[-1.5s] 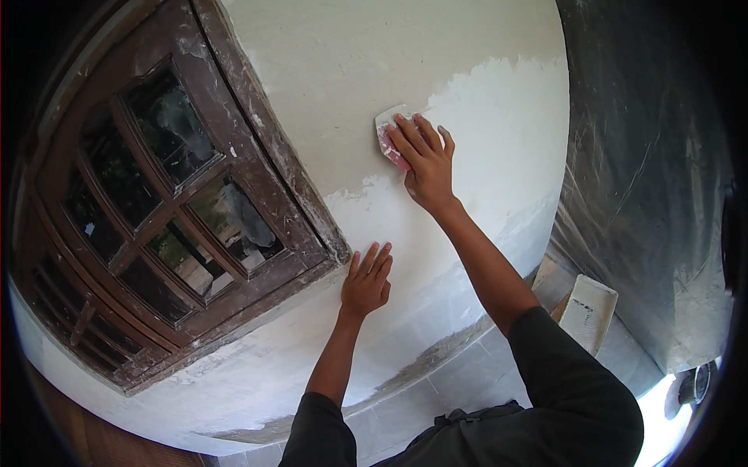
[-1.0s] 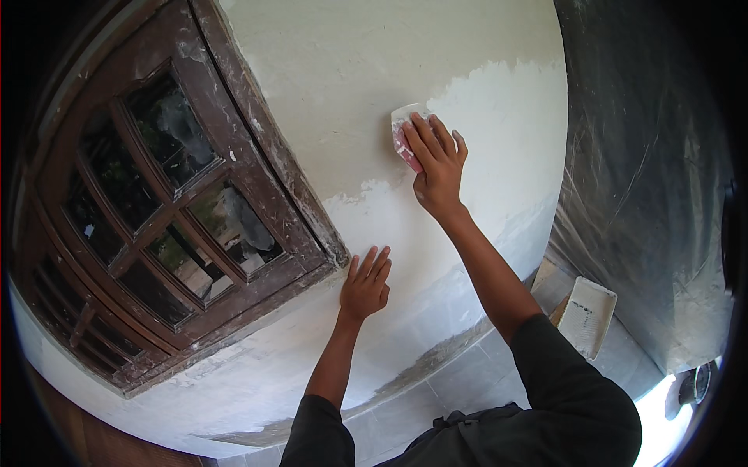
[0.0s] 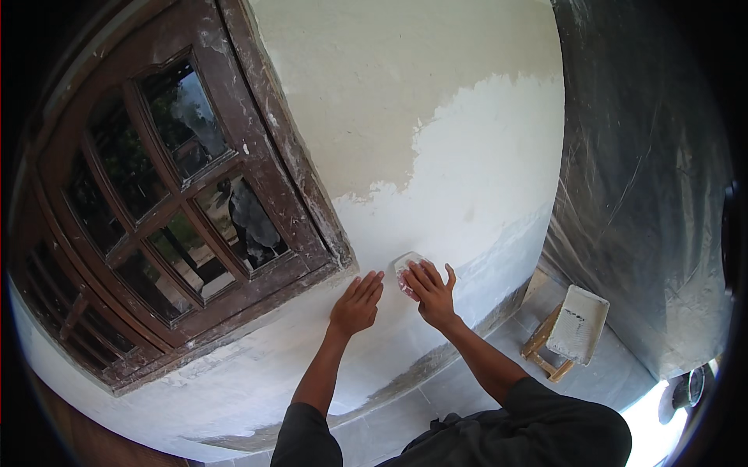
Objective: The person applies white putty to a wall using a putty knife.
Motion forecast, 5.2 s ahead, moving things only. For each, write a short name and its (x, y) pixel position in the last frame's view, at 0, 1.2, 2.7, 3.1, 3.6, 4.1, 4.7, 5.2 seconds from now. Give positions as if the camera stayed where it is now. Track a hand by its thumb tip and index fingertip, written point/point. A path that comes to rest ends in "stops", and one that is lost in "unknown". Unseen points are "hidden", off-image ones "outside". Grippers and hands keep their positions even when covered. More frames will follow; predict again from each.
pink and white putty knife: (410, 273) (411, 246) (592, 324) (583, 327) (572, 338) (568, 357) (566, 356) (576, 313)
left hand: (371, 303)/(378, 284) (371, 308)/(376, 288) (555, 360)/(546, 344) (557, 361)/(548, 343) (555, 361)/(547, 344) (554, 361)/(546, 344) (548, 359)/(541, 341) (542, 329)/(535, 307)
right hand: (412, 283)/(401, 268) (422, 259)/(404, 248) (592, 327)/(590, 322) (584, 332)/(581, 325) (577, 343)/(573, 339) (573, 360)/(569, 355) (569, 361)/(565, 356) (576, 311)/(573, 307)

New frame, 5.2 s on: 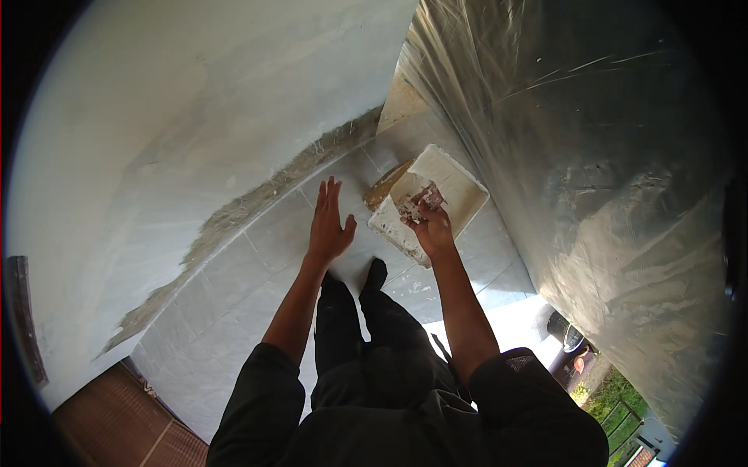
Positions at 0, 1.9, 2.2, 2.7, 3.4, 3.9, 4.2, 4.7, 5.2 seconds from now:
left hand: (347, 216)/(338, 181) (63, 220)/(53, 198) unknown

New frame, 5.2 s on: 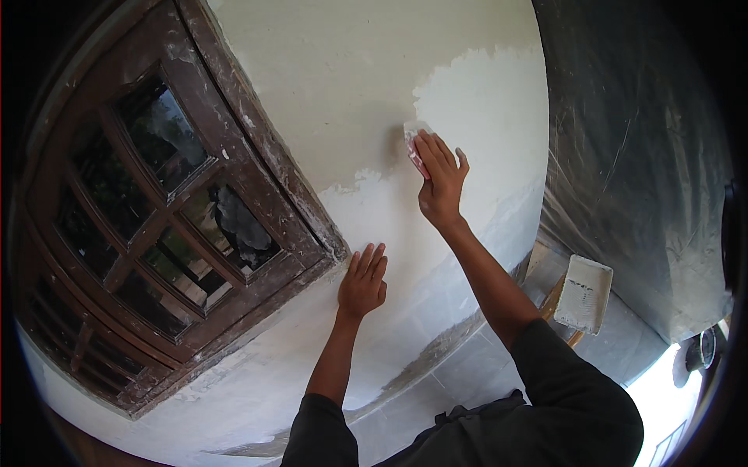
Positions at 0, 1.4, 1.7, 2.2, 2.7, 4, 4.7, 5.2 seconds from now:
pink and white putty knife: (417, 146) (375, 122) (432, 324) (547, 295) (591, 309) (590, 295) (577, 294) (582, 300)
left hand: (379, 278)/(382, 257) (369, 293)/(375, 274) (373, 318)/(377, 297) (494, 313)/(497, 290) (563, 327)/(559, 309) stops
right hand: (432, 172)/(416, 139) (389, 148)/(371, 115) (447, 329)/(430, 323) (551, 293)/(549, 290) (594, 307)/(591, 306) (591, 302)/(589, 294) (581, 298)/(577, 293) (585, 305)/(581, 300)

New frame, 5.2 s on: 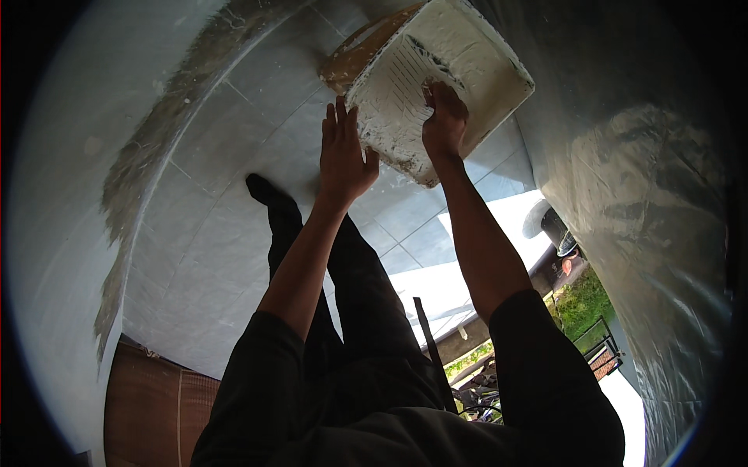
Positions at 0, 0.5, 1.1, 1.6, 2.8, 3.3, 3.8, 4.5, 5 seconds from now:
pink and white putty knife: (430, 91) (440, 103) (430, 132) (425, 116) hidden hidden hidden hidden hidden
left hand: (368, 146)/(353, 105) (368, 148)/(356, 107) (355, 154)/(344, 110) (320, 159)/(299, 97) unknown
right hand: (433, 105)/(429, 92) (447, 111)/(443, 104) (426, 148)/(432, 129) (433, 120)/(438, 89) unknown

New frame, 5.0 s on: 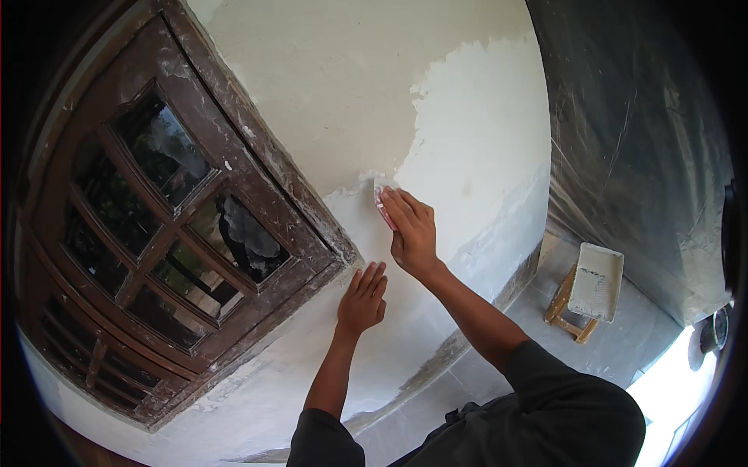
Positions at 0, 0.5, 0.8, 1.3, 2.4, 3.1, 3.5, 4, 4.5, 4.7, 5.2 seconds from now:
pink and white putty knife: (386, 201) (373, 212) (420, 91) (404, 121) (361, 252) (441, 294) (566, 278) (612, 303) (604, 271) (601, 273) (594, 286)
left hand: (379, 296)/(383, 279) (378, 295)/(381, 278) (383, 298)/(388, 280) (382, 299)/(387, 281) (377, 311)/(381, 294) (402, 331)/(402, 312) (519, 301)/(515, 281) (583, 317)/(576, 300) stops
right hand: (396, 222)/(383, 195) (380, 226)/(364, 205) (422, 111)/(415, 83) (416, 141)/(405, 111) (377, 265)/(358, 252) (450, 300)/(441, 289) (568, 274)/(566, 271) (614, 298)/(610, 297) (605, 273)/(601, 269) (603, 277)/(598, 272) (598, 290)/(592, 285)

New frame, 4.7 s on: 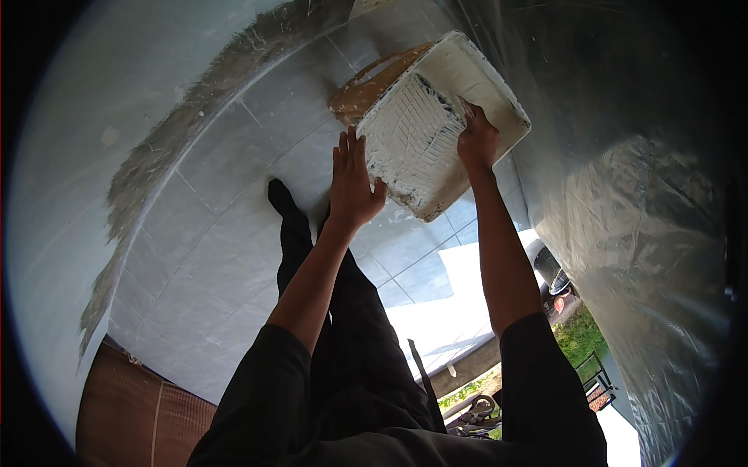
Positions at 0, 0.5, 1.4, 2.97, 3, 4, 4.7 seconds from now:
pink and white putty knife: (466, 110) (437, 123) (451, 126) (452, 125) (447, 121) (398, 19) hidden
left hand: (376, 179)/(360, 136) (378, 181)/(363, 136) (375, 180)/(360, 135) (375, 180)/(361, 134) (378, 180)/(364, 134) (170, 180)/(78, 96) unknown
right hand: (468, 120)/(464, 103) (443, 135)/(435, 119) (457, 134)/(454, 122) (447, 141)/(443, 130) (453, 129)/(449, 118) (425, 25)/outside unknown

